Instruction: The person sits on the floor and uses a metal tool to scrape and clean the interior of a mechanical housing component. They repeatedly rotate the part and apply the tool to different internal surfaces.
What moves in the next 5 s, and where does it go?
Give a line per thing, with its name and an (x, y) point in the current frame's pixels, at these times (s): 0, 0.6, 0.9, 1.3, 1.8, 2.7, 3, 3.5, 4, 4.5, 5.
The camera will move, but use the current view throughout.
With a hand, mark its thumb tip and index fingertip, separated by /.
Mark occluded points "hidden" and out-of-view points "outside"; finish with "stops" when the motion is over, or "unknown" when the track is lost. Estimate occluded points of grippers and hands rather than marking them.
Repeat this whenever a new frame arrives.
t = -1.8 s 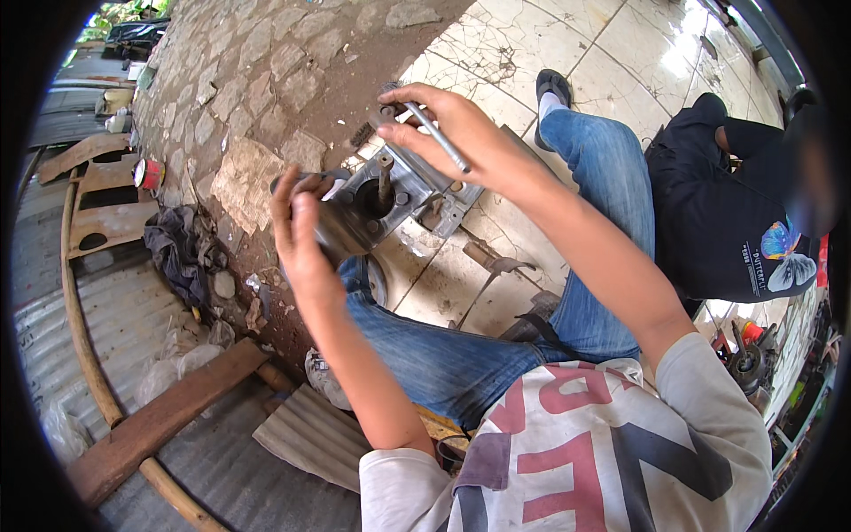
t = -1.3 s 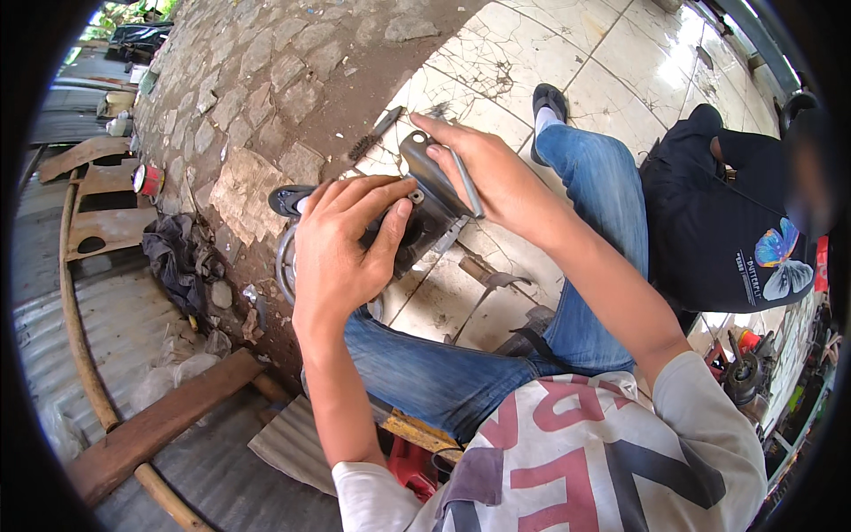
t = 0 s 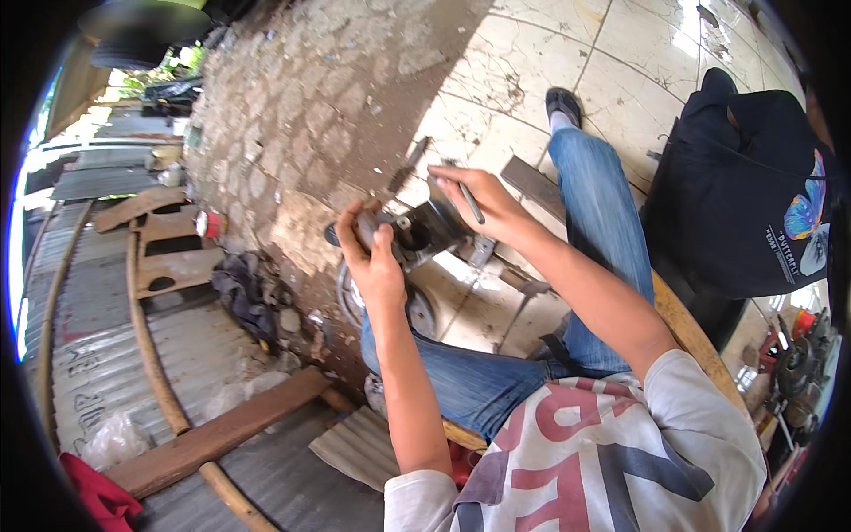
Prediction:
dark metal housing with brackets and central lever: (416, 233) (400, 239) (415, 230) (403, 210) (372, 207) (386, 252) (392, 277) (387, 279) (384, 261) (387, 236) (391, 231)
thin wire brush with silver tube handle: (468, 197) (451, 201) (468, 197) (474, 174) (436, 169) (442, 219) (467, 254) (485, 208) (441, 240) (441, 233) (449, 208)
left hand: (381, 227)/(357, 203) (360, 243)/(338, 210) (382, 236)/(372, 204) (394, 220)/(383, 190) (371, 229)/(354, 196) (370, 243)/(353, 244) (388, 267)/(321, 252) (368, 264)/(342, 225) (334, 244)/(319, 221) (342, 229)/(352, 192) (346, 218)/(359, 181)
right hand: (438, 181)/(431, 170) (428, 184)/(417, 176) (436, 183)/(426, 180) (430, 178)/(422, 168) (395, 174)/(391, 165) (406, 225)/(398, 208) (430, 253)/(423, 231) (450, 189)/(425, 198) (415, 249)/(410, 238) (414, 246)/(413, 238) (414, 226)/(422, 220)

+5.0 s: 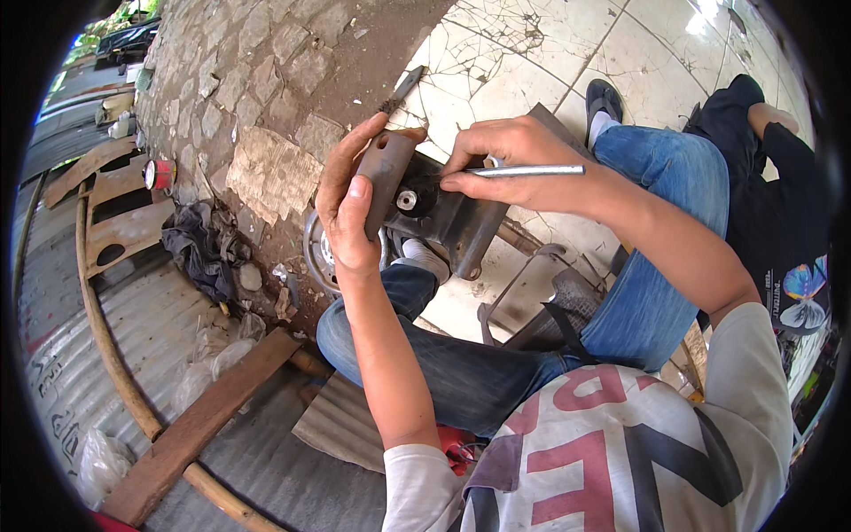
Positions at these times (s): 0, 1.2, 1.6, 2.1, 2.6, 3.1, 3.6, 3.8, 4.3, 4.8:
dark metal housing with brackets and central lever: (428, 199) (423, 208) (415, 201) (420, 205) (419, 200) (417, 201) (422, 203) (423, 205) (416, 206) (411, 207)
thin wire brush with silver tube handle: (505, 172) (496, 168) (495, 181) (485, 176) (491, 165) (488, 170) (488, 169) (489, 169) (481, 180) (478, 181)
left hand: (362, 180)/(374, 119) (344, 186)/(356, 129) (336, 188)/(357, 130) (335, 190)/(345, 135) (340, 185)/(356, 135) (339, 184)/(359, 136) (340, 182)/(361, 130) (337, 185)/(353, 134) (334, 188)/(348, 135) (326, 188)/(343, 135)
right hand: (455, 192)/(461, 181) (442, 178)/(442, 168) (444, 189)/(444, 177) (438, 190)/(439, 181) (438, 180)/(434, 158) (442, 186)/(436, 164) (448, 180)/(439, 165) (452, 186)/(441, 170) (446, 196)/(438, 179) (447, 196)/(437, 182)

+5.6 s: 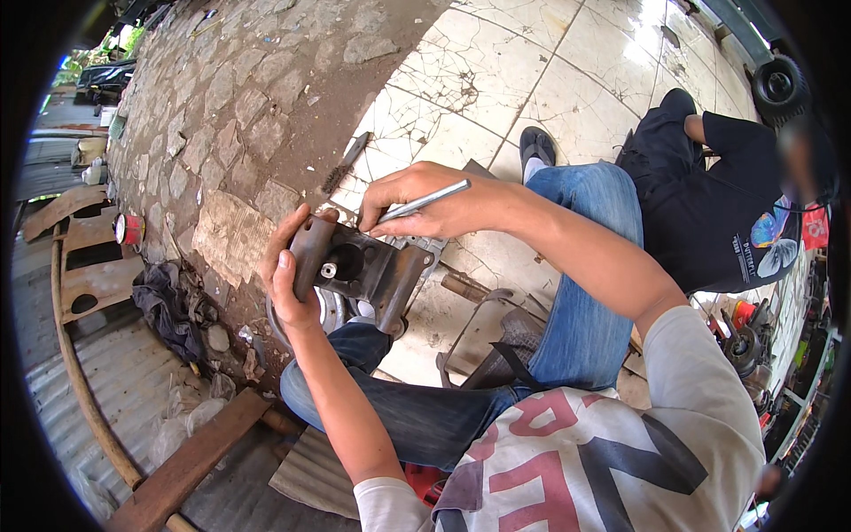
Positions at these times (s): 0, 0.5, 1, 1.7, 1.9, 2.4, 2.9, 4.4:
dark metal housing with brackets and central lever: (359, 267) (352, 251) (349, 258) (347, 266) (350, 268) (362, 270) (356, 275) (341, 292)
thin wire brush with silver tube handle: (414, 205) (412, 217) (422, 185) (417, 186) (420, 183) (429, 195) (425, 201) (441, 270)
left hand: (280, 256)/(289, 209) (336, 247)/(306, 195) (304, 247)/(291, 201) (284, 248)/(290, 202) (276, 240)/(292, 197) (297, 234)/(315, 196) (290, 237)/(313, 201) (290, 237)/(315, 212)
right hand: (380, 238)/(372, 228) (386, 244)/(379, 237) (383, 219)/(377, 208) (379, 212)/(374, 201) (382, 205)/(375, 197) (385, 228)/(380, 221) (385, 228)/(379, 221) (407, 290)/(393, 285)

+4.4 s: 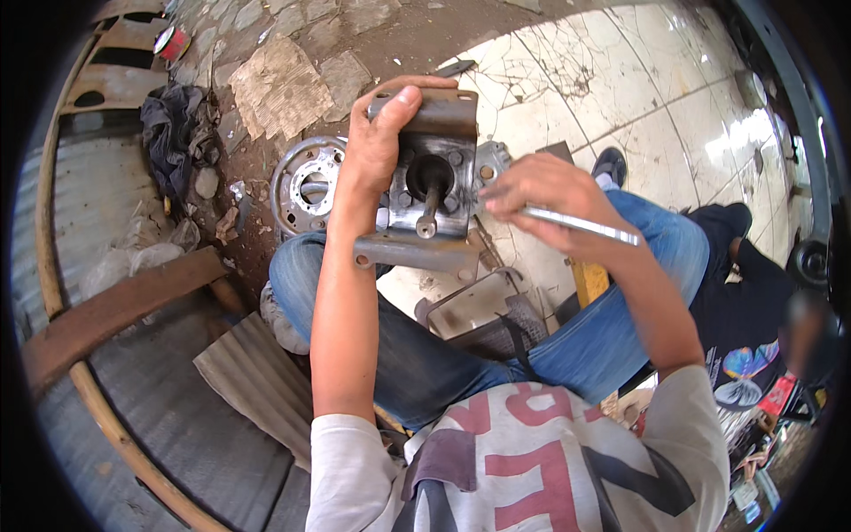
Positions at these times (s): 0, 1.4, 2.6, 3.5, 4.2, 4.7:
dark metal housing with brackets and central lever: (429, 181) (445, 180) (416, 167) (428, 175) (422, 175) (418, 173)
thin wire brush with silver tube handle: (556, 217) (560, 199) (524, 182) (527, 209) (580, 150) (557, 187)
left hand: (418, 89)/(447, 86) (457, 86)/(477, 89) (396, 78)/(425, 80) (410, 77)/(437, 78) (393, 84)/(433, 84) (387, 78)/(432, 76)
right hand: (504, 217)/(500, 204) (506, 188)/(506, 176) (476, 180)/(477, 172) (485, 179)/(481, 165) (517, 153)/(514, 136) (485, 204)/(486, 188)

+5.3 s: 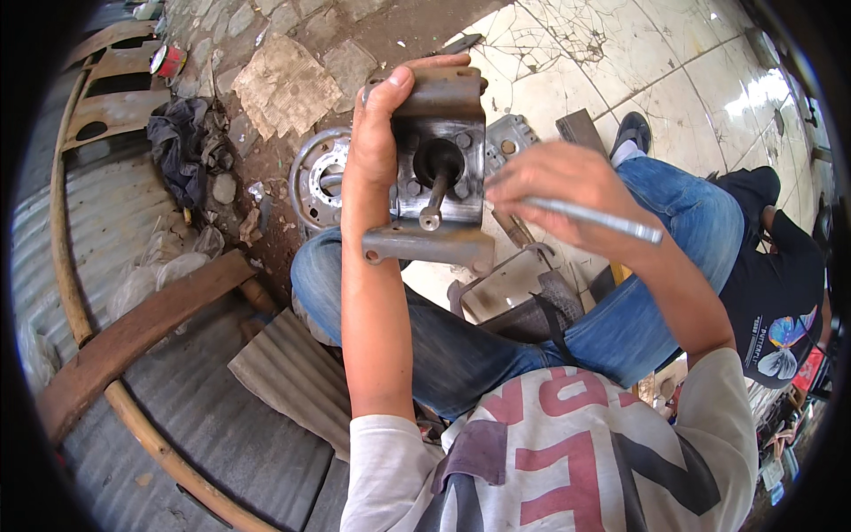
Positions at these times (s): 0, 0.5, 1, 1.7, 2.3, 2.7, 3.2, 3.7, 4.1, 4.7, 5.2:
thin wire brush with silver tube handle: (573, 210) (571, 191) (567, 191) (568, 204) (580, 177) (579, 197) (579, 186) (589, 176) (595, 171) (607, 162) (589, 171)
left hand: (403, 69)/(453, 60) (394, 72)/(454, 57) (388, 72)/(435, 49) (398, 68)/(443, 50) (403, 66)/(445, 51) (399, 66)/(435, 50) (403, 67)/(448, 52) (416, 72)/(461, 58) (412, 75)/(452, 56) (411, 76)/(461, 73) (406, 70)/(450, 62)
right hand: (507, 213)/(504, 199) (508, 198)/(507, 185) (500, 194)/(501, 180) (509, 196)/(509, 180) (511, 182)/(509, 164) (523, 209)/(515, 198) (518, 199)/(511, 183) (525, 178)/(518, 161) (528, 178)/(520, 159) (550, 159)/(542, 147) (536, 169)/(522, 147)

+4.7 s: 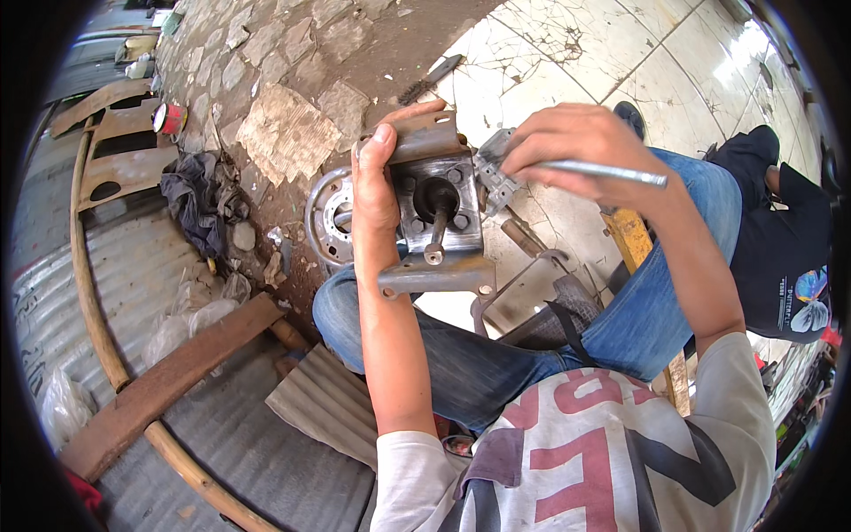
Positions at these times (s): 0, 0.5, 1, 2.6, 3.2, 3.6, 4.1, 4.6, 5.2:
dark metal housing with brackets and central lever: (435, 202) (434, 201) (436, 200) (453, 191) (455, 185) (464, 186) (455, 189) (461, 185) (443, 185)
thin wire brush with silver tube handle: (580, 168) (564, 179) (556, 206) (540, 188) (538, 181) (521, 192) (552, 164) (521, 176) (593, 125)
left hand: (385, 125)/(434, 109) (378, 122)/(423, 99) (381, 119)/(429, 102) (388, 115)/(412, 122) (381, 111)/(415, 119) (396, 110)/(427, 128) (380, 113)/(411, 132) (387, 108)/(420, 122) (373, 116)/(397, 107)
right hand: (526, 175)/(515, 166) (514, 187)/(497, 170) (499, 198)/(487, 186) (493, 185)/(473, 173) (493, 178)/(480, 163) (481, 189)/(468, 174) (505, 169)/(490, 156) (483, 175)/(468, 166) (532, 131)/(522, 114)

